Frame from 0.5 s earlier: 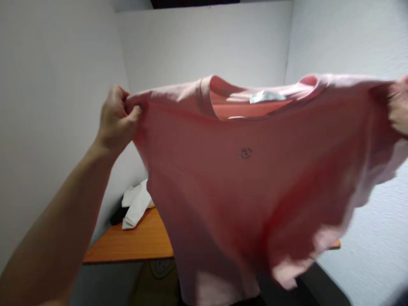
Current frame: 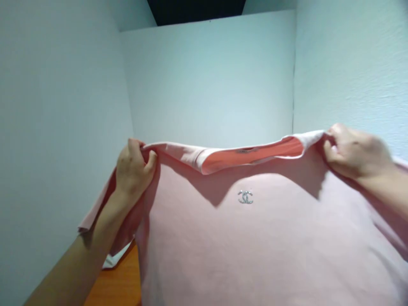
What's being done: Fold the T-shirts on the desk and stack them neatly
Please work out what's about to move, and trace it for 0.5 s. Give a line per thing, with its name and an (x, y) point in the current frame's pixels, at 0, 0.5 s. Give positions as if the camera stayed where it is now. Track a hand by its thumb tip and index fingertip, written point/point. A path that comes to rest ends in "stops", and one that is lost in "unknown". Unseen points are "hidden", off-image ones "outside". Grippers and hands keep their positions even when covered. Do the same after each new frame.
pink T-shirt: (255, 234) (237, 243)
left hand: (152, 151)/(146, 146) (182, 205)/(181, 207)
right hand: (319, 140)/(324, 137) (258, 216)/(262, 209)

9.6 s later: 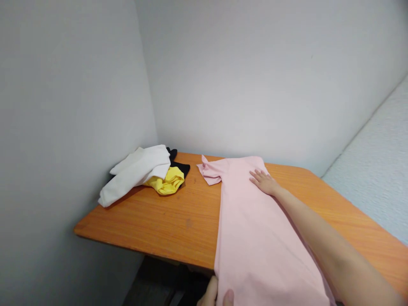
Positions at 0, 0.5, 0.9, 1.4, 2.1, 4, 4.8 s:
pink T-shirt: (251, 229) (261, 216) (250, 206) (250, 206) (252, 200) (250, 220) (266, 238)
right hand: (250, 180)/(250, 173) (230, 176)/(234, 168) (227, 178)/(230, 169) (229, 176)/(232, 169) (227, 176)/(225, 176) unknown

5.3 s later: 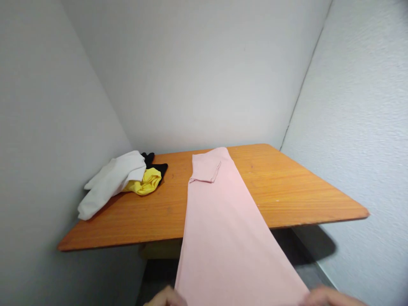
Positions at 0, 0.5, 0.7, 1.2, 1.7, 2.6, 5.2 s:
pink T-shirt: (227, 203) (226, 202) (219, 188) (217, 188) (217, 188) (246, 193) (323, 197)

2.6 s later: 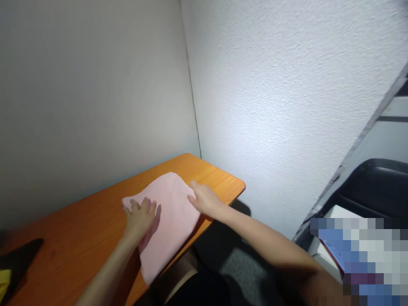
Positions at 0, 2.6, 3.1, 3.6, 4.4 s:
pink T-shirt: (166, 219) (220, 190) stops
white T-shirt: hidden outside outside (151, 226) (131, 239)
left hand: (155, 207)/(155, 203) outside outside outside (110, 271)/(109, 237)

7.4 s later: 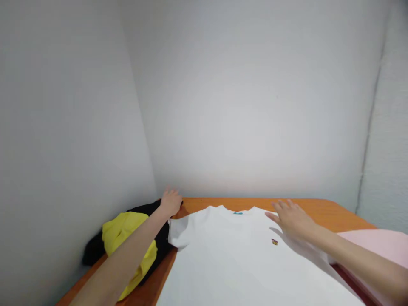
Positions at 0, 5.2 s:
white T-shirt: (245, 263) (244, 301)
right hand: (268, 213)/(273, 204) (223, 236)/(228, 220)

